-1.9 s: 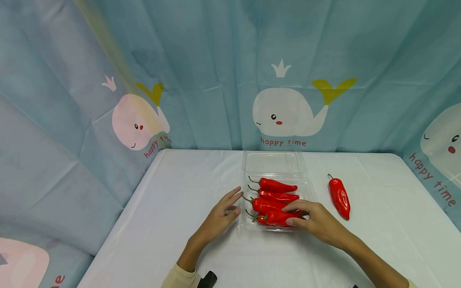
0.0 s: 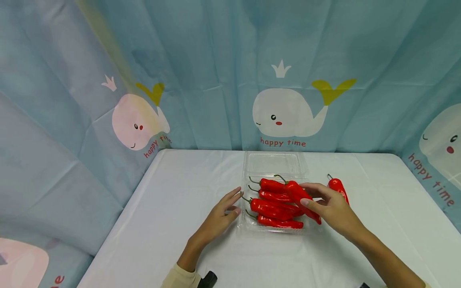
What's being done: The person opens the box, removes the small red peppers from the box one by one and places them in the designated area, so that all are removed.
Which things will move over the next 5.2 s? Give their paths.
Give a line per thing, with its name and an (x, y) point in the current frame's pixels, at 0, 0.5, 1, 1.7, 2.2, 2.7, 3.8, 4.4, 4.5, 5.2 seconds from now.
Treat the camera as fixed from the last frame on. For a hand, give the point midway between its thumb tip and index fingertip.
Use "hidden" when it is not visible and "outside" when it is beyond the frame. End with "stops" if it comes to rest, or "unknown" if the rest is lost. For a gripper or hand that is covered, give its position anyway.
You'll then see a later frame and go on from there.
red pepper: (303, 200) (321, 195) (338, 193) (360, 192) (364, 194) (363, 196) (360, 198) stops
right hand: (297, 195) (319, 187) (339, 185) (363, 186) (370, 188) (369, 191) (369, 193) (371, 193) (371, 192) (368, 185)

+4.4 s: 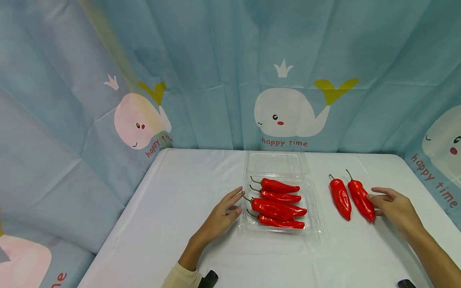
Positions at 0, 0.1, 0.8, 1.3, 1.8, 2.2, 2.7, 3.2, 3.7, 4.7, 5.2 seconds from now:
right hand: (373, 193) (373, 192) (370, 186) (352, 184) (323, 185) (299, 194) (281, 204) (273, 207) (268, 208) (268, 207) (272, 204)

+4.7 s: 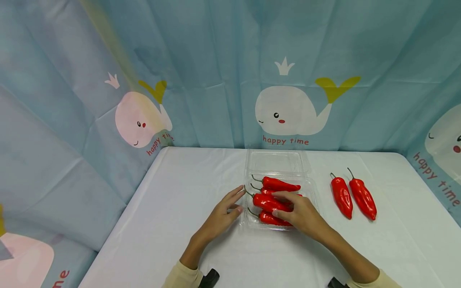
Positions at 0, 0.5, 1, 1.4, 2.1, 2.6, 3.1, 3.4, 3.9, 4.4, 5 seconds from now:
red pepper: (273, 205) (276, 201) (291, 191) (311, 187) (348, 189) (373, 191) (385, 195) (389, 198) (389, 200) (386, 202) (384, 199)
right hand: (269, 206) (273, 202) (290, 194) (310, 188) (349, 187) (377, 190) (391, 193) (395, 195) (393, 198) (389, 198) (394, 195)

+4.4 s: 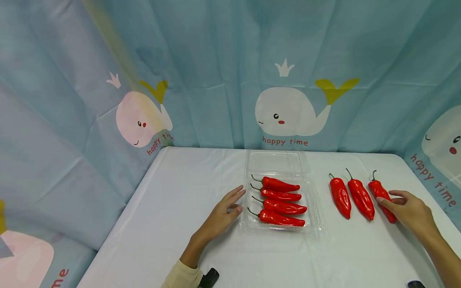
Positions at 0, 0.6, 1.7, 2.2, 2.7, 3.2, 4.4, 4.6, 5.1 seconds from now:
right hand: (387, 199) (391, 196) (359, 176) (330, 175) (303, 182) (286, 188) (275, 187) stops

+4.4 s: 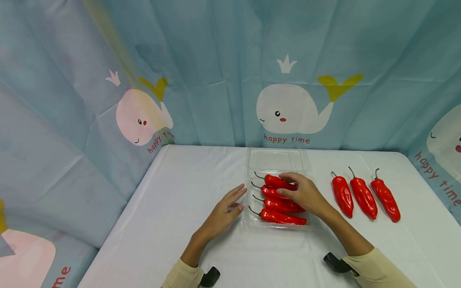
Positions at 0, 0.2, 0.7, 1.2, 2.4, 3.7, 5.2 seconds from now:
red pepper: (280, 183) (280, 183) (278, 184) (279, 185) (288, 177) (360, 180) (412, 201)
right hand: (276, 185) (276, 185) (277, 186) (277, 188) (286, 176) (362, 178) (422, 197)

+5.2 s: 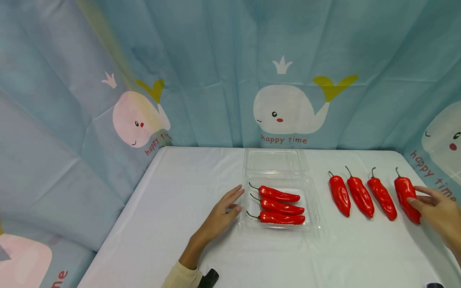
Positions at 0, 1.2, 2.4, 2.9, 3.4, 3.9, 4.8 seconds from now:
right hand: (418, 196) (418, 197) (393, 182) (359, 185) (327, 186) (299, 187) (274, 189)

